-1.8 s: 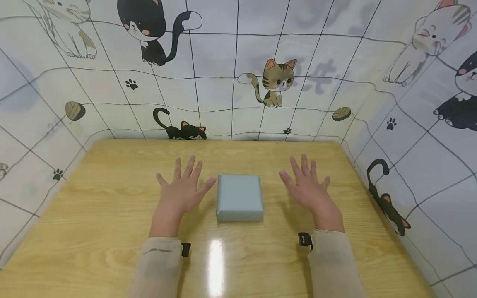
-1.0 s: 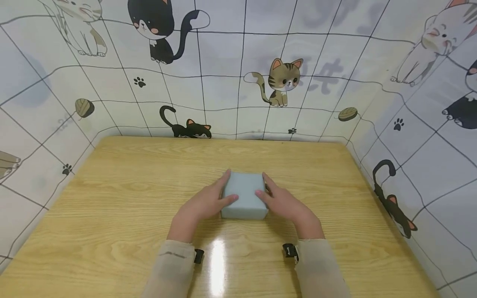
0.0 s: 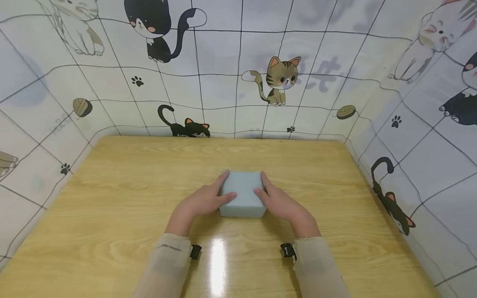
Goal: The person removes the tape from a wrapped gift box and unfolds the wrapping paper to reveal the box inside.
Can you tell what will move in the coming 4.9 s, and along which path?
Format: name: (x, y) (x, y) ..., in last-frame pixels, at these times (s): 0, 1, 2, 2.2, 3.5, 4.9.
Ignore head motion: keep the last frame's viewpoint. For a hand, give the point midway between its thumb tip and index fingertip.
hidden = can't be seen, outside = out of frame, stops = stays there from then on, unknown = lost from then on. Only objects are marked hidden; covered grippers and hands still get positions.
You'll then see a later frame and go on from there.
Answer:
left hand: (235, 182) (234, 181) (234, 182) (234, 182) (234, 168) (237, 189)
right hand: (262, 180) (261, 179) (262, 181) (262, 180) (266, 170) (259, 190)

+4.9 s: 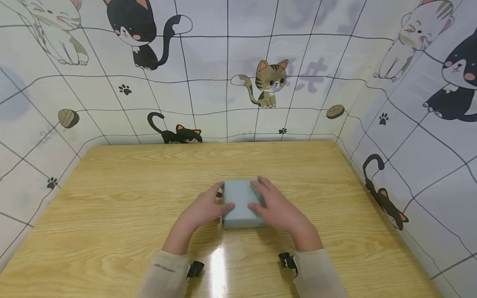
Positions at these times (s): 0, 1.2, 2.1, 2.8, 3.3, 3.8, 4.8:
left hand: (231, 193) (234, 193) (236, 191) (241, 187) (242, 183) stops

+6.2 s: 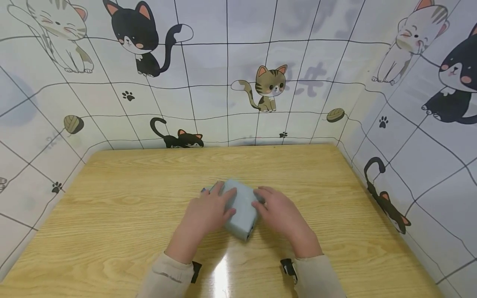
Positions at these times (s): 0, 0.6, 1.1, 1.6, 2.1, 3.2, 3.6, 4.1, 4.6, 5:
right hand: (256, 197) (250, 202) stops

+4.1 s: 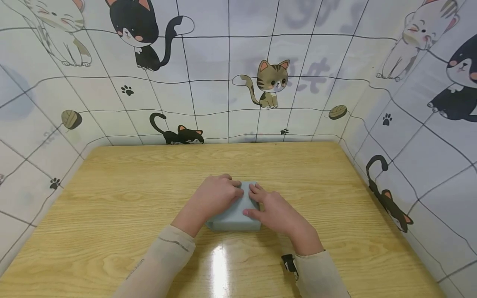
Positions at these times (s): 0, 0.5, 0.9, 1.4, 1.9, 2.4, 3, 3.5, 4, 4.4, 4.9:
left hand: (243, 196) (245, 198) (242, 196) (249, 192) (246, 190) (245, 196) (245, 195) (242, 187) (242, 183) (242, 181) (239, 170)

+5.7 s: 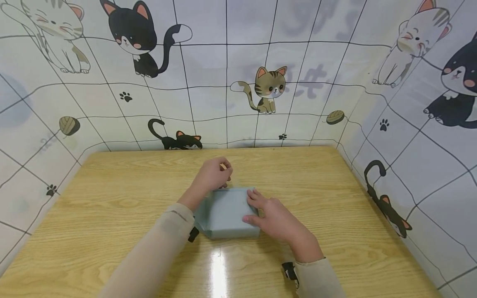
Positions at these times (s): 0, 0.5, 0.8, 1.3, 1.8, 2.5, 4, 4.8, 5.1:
left hand: (235, 171) (232, 169) (232, 190) (227, 202) (231, 224) (233, 206) (234, 186) (230, 177) (228, 170)

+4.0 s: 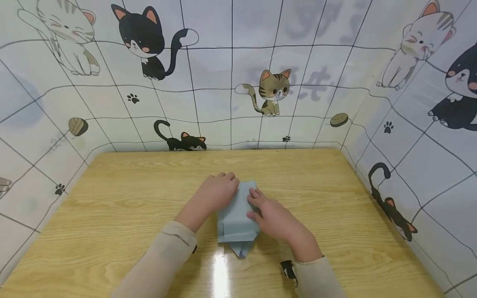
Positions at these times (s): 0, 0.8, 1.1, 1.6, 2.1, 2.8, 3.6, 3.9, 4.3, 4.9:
gift box wrapped in light blue paper: (238, 213) (238, 213) (238, 212) (238, 212) (238, 213) (237, 212) (237, 212) (237, 210) (239, 208) (238, 201)
left hand: (238, 187) (234, 178) (232, 171) (229, 169) (225, 194) (232, 217) (232, 219) (239, 226) (240, 221) (229, 204)
right hand: (251, 205) (251, 206) (251, 205) (251, 205) (251, 206) (250, 206) (251, 205) (250, 205) (251, 207) (239, 225)

